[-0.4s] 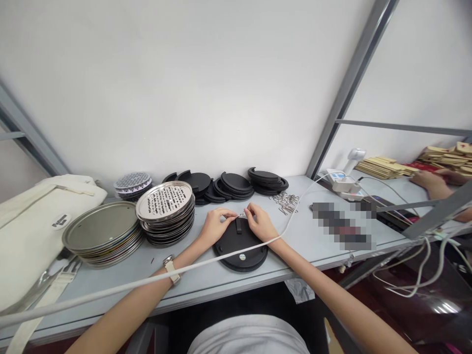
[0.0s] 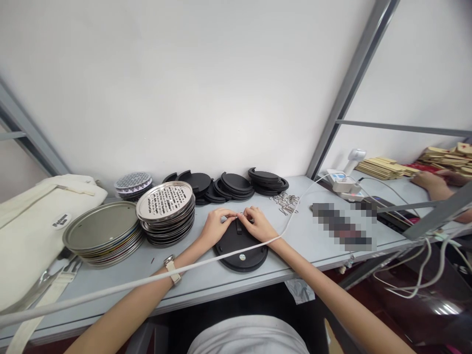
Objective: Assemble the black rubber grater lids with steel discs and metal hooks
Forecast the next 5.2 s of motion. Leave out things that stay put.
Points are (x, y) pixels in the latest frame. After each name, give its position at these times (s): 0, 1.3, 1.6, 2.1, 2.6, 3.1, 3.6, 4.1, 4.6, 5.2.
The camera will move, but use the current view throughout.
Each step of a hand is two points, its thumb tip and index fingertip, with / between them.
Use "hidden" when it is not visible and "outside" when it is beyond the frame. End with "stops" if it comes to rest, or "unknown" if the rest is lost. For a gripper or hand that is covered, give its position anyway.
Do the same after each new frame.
left hand: (235, 217)/(239, 217) (234, 218)/(239, 218) (234, 217)/(239, 218) (233, 216)/(239, 217) (234, 216)/(238, 217) (234, 217)/(238, 218) (240, 218)/(239, 219) (244, 232)/(244, 218) (227, 281)/(235, 239) (229, 278)/(235, 235)
right hand: (240, 215)/(246, 222) (246, 211)/(249, 219) (246, 211)/(249, 219) (247, 211)/(249, 219) (247, 211)/(249, 219) (249, 209)/(249, 217) (241, 213)/(242, 221) (241, 218)/(233, 216) (252, 244)/(241, 228) (248, 260)/(240, 238)

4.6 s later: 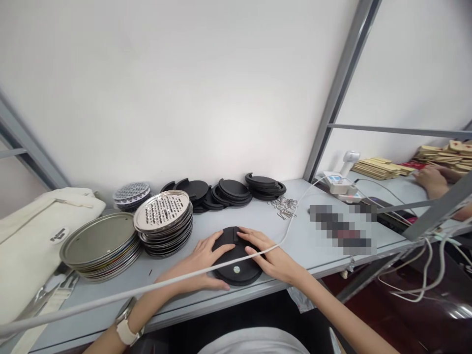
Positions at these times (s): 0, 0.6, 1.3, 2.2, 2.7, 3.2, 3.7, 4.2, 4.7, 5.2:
black round lid with steel grater face: (237, 256) (238, 254) (257, 219) stops
left hand: (225, 292)/(232, 247) (227, 288)/(233, 242) (223, 217)/(223, 210) (231, 228)/(236, 224) (251, 234)/(261, 221) (252, 233)/(260, 219) (251, 232)/(260, 219) (249, 233)/(260, 224) (245, 233)/(259, 223) (249, 233)/(260, 223)
right hand: (249, 251)/(238, 235) (246, 269)/(237, 245) (265, 206)/(265, 207) (271, 210)/(271, 207) (273, 209)/(271, 207) (275, 206)/(268, 203) (272, 208)/(269, 200) (276, 211)/(276, 199) (307, 215)/(326, 213) (310, 215)/(328, 215)

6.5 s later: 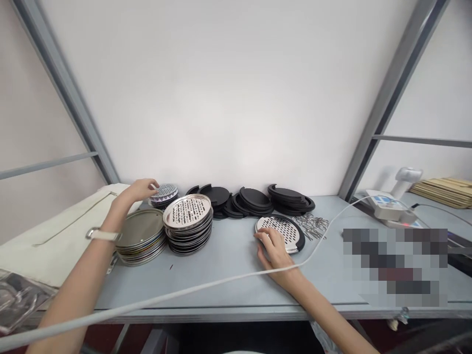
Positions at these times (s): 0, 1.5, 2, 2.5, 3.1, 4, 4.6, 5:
olive-gray round metal plate: (139, 227) hidden (252, 271) (247, 265) stops
thin perforated steel disc: (164, 191) (164, 191) (164, 191) (164, 191) (165, 190) (217, 192) (253, 262) (249, 259)
right hand: (262, 245)/(254, 238) (265, 245)/(257, 241) (288, 234)/(283, 234) (281, 237)/(276, 239) (275, 242)/(269, 244) (278, 238)/(273, 238) (277, 236)/(271, 239) (265, 248)/(261, 251)

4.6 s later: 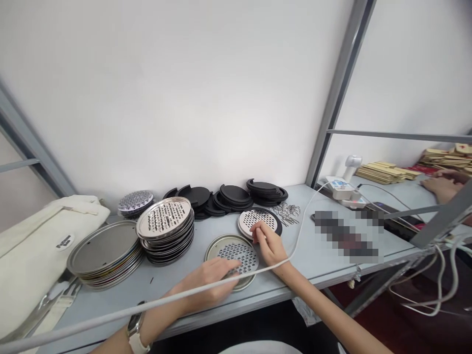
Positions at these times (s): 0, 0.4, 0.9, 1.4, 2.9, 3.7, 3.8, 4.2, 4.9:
left hand: (230, 279)/(238, 278) (221, 247)/(228, 251) (220, 239)/(227, 239) (222, 240)/(229, 242) (215, 238)/(225, 239) (213, 243)/(216, 244) (214, 244)/(215, 245) (226, 246)/(228, 244) (232, 254)/(236, 245)
right hand: (258, 229)/(253, 233) (248, 243)/(244, 246) (240, 259)/(231, 256) (250, 236)/(241, 241) (238, 262)/(224, 250) (246, 242)/(242, 245) (245, 246)/(239, 246) (239, 258)/(231, 241) (237, 262)/(231, 241)

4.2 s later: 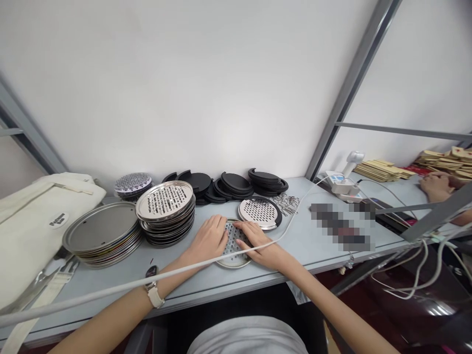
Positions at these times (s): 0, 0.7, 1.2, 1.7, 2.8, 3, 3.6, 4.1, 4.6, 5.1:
left hand: (226, 231)/(229, 229) (233, 239)/(236, 231) (231, 233)/(235, 222) (224, 263)/(220, 208) (230, 271)/(230, 218) (240, 256)/(238, 222) (239, 267)/(234, 221) (238, 266)/(236, 220) (235, 264)/(235, 218) (239, 267)/(235, 220)
right hand: (240, 243)/(233, 226) (238, 246)/(233, 226) (246, 232)/(238, 226) (246, 232)/(240, 230) (247, 231)/(239, 231) (246, 233)/(237, 231) (245, 234)/(236, 231) (246, 233)/(238, 232) (245, 232)/(241, 229) (248, 229)/(243, 226)

